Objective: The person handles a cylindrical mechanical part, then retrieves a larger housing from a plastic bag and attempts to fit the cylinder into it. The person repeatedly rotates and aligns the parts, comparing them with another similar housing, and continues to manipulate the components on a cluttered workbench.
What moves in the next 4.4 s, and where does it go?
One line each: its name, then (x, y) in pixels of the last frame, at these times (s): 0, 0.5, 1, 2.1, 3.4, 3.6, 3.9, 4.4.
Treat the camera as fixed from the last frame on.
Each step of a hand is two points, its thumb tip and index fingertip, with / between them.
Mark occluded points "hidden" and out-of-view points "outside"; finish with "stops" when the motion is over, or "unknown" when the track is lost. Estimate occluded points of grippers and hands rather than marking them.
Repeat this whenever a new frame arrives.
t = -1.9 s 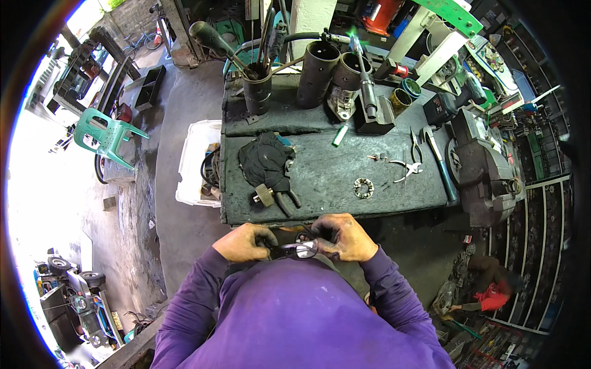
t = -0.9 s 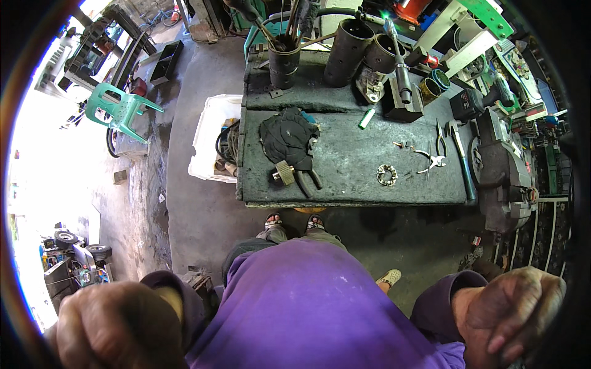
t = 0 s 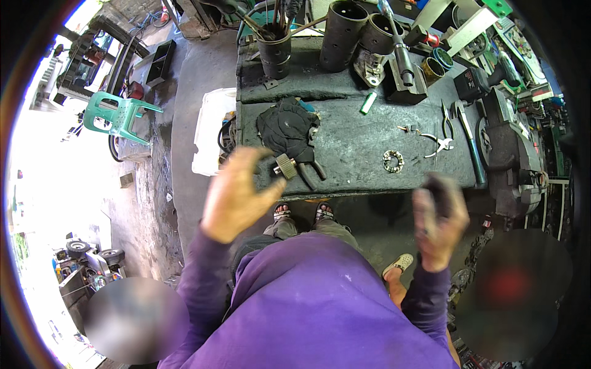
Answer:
cylindrical metal gear assembly: (286, 166) (292, 171) (305, 200) (306, 198) stops
left hand: (278, 183)/(266, 151) (300, 185)/(289, 156) (315, 216)/(306, 177) (313, 213)/(308, 177) (310, 211)/(304, 174) (310, 212)/(303, 175) (314, 214)/(300, 175) (316, 214)/(292, 170)
right hand: (423, 193)/(429, 183) (352, 216)/(354, 209) (324, 208)/(310, 192) (324, 206)/(311, 190) (322, 206)/(310, 189) (323, 206)/(311, 190) (323, 204)/(312, 191) (324, 201)/(314, 196)

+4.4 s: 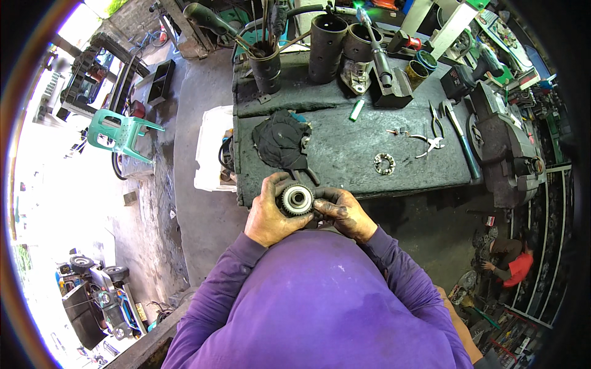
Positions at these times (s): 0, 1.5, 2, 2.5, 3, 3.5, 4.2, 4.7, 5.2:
cylindrical metal gear assembly: (295, 200) (295, 199) (295, 198) (294, 199) (294, 199) (288, 193) (272, 198) (283, 197) (303, 205)
left hand: (310, 215)/(285, 175) (308, 215)/(285, 170) (307, 214)/(285, 170) (307, 214)/(285, 172) (307, 215)/(284, 172) (292, 207)/(283, 176) (251, 187)/(279, 190) (267, 190)/(284, 186) (309, 223)/(300, 187)
right hand: (316, 202)/(307, 200) (315, 203)/(306, 194) (315, 202)/(306, 193) (314, 201)/(306, 193) (313, 203)/(306, 194) (322, 199)/(312, 188) (318, 201)/(312, 193) (315, 203)/(310, 194) (312, 207)/(309, 199)

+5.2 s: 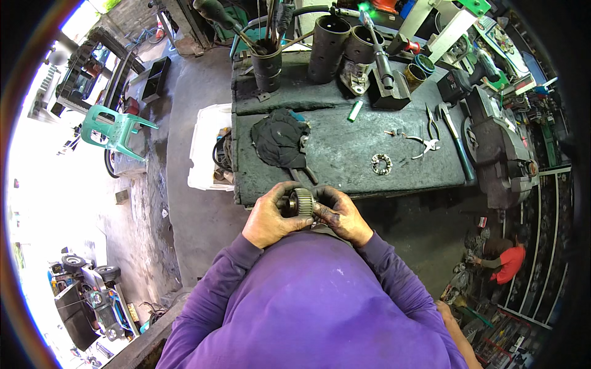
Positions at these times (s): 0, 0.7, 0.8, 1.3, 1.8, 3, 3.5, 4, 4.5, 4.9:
left hand: (308, 222)/(300, 186) (319, 228)/(307, 191) (318, 224)/(304, 190) (318, 221)/(305, 186) (317, 217)/(302, 186) (315, 220)/(309, 177) (318, 218)/(304, 181) (317, 217)/(303, 182) (311, 220)/(298, 182) (301, 226)/(292, 184)
right hand: (312, 206)/(309, 198) (330, 199)/(311, 190) (326, 198)/(310, 190) (319, 191)/(304, 192) (326, 191)/(311, 187) (321, 195)/(308, 191) (317, 197)/(306, 195) (313, 196)/(303, 196) (311, 196)/(299, 194) (304, 200)/(294, 197)

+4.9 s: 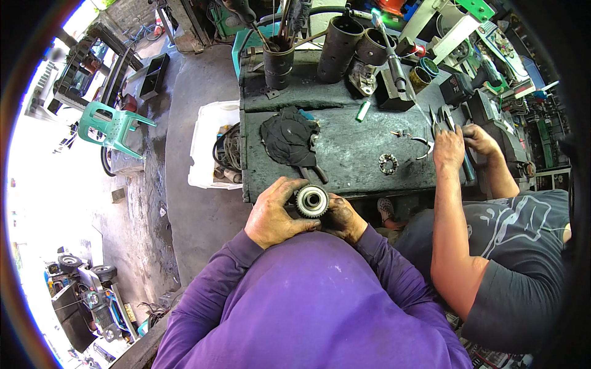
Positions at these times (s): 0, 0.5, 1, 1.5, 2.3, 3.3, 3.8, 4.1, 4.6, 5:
cylindrical metal gear assembly: (311, 202) (290, 211) (278, 218) (273, 221) (277, 239) (268, 236) (277, 239) stops
left hand: (315, 224)/(307, 182) (289, 231)/(286, 191) (272, 237)/(274, 201) (270, 240)/(267, 203) (282, 258)/(273, 224) (263, 257)/(269, 216) (272, 260)/(280, 223) (276, 258)/(278, 221) (272, 256)/(278, 219) (271, 254)/(276, 217)
right hand: (316, 198)/(305, 195) (296, 208)/(288, 206) (286, 204)/(277, 206) (287, 203)/(272, 204) (301, 235)/(285, 236) (279, 249)/(270, 230) (292, 247)/(276, 233) (292, 242)/(278, 228) (290, 239)/(279, 224) (288, 237)/(278, 223)

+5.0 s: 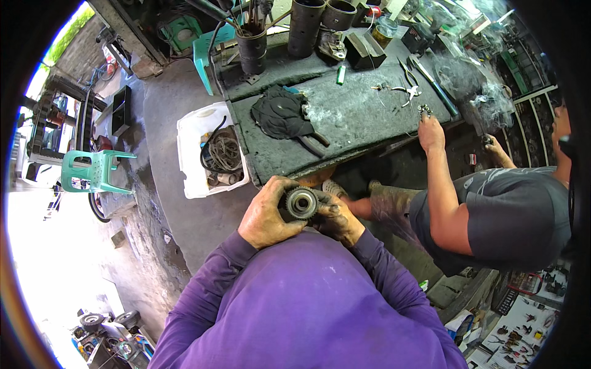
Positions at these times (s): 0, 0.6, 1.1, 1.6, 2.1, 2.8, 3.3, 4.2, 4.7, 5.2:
cylindrical metal gear assembly: (300, 203) (297, 202) (297, 203) (296, 202) (286, 202) (300, 237) (388, 303) (466, 313) (492, 298) (500, 281)
left hand: (301, 222)/(296, 183) (299, 221)/(293, 183) (298, 222)/(292, 183) (297, 221)/(291, 184) (288, 221)/(286, 178) (295, 250)/(305, 229) (397, 288)/(393, 297) (473, 311)/(467, 311) (498, 299)/(493, 300) (502, 284)/(506, 283)
right hand: (313, 200)/(296, 193) (312, 199)/(295, 193) (311, 202)/(293, 194) (311, 202)/(294, 195) (301, 203)/(286, 195) (302, 257)/(307, 243) (393, 311)/(394, 300) (466, 316)/(461, 316) (490, 298)/(489, 297) (496, 280)/(497, 278)

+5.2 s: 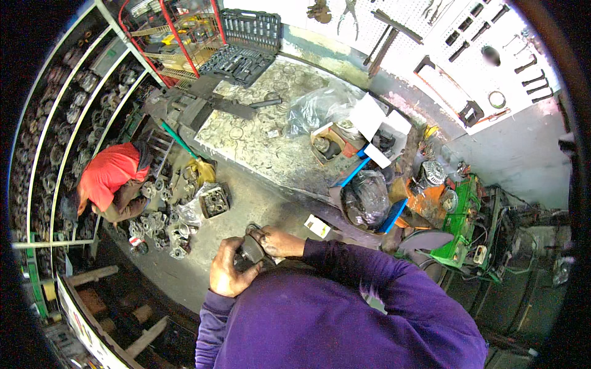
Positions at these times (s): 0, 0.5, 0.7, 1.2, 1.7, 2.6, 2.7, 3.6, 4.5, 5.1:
cylindrical metal gear assembly: (249, 252) (212, 190) (206, 167) (229, 132) (255, 110) (278, 119) (280, 113) (274, 117) (256, 121) (253, 122)
left hand: (257, 263)/(241, 240) (216, 197)/(207, 179) (212, 172)/(204, 152) (229, 139)/(231, 111) (261, 110)/(258, 99) (284, 120)/(286, 106) (283, 106)/(284, 106) (282, 119)/(279, 105) (259, 121)/(256, 115) (252, 107)/(259, 109)
right hand: (253, 246)/(244, 233) (219, 187)/(219, 181) (209, 158)/(215, 162) (232, 133)/(232, 127) (262, 111)/(267, 117) (279, 120)/(278, 129) (285, 109)/(284, 121) (276, 126)/(277, 118) (288, 119)/(294, 106) (335, 108)/(340, 99)

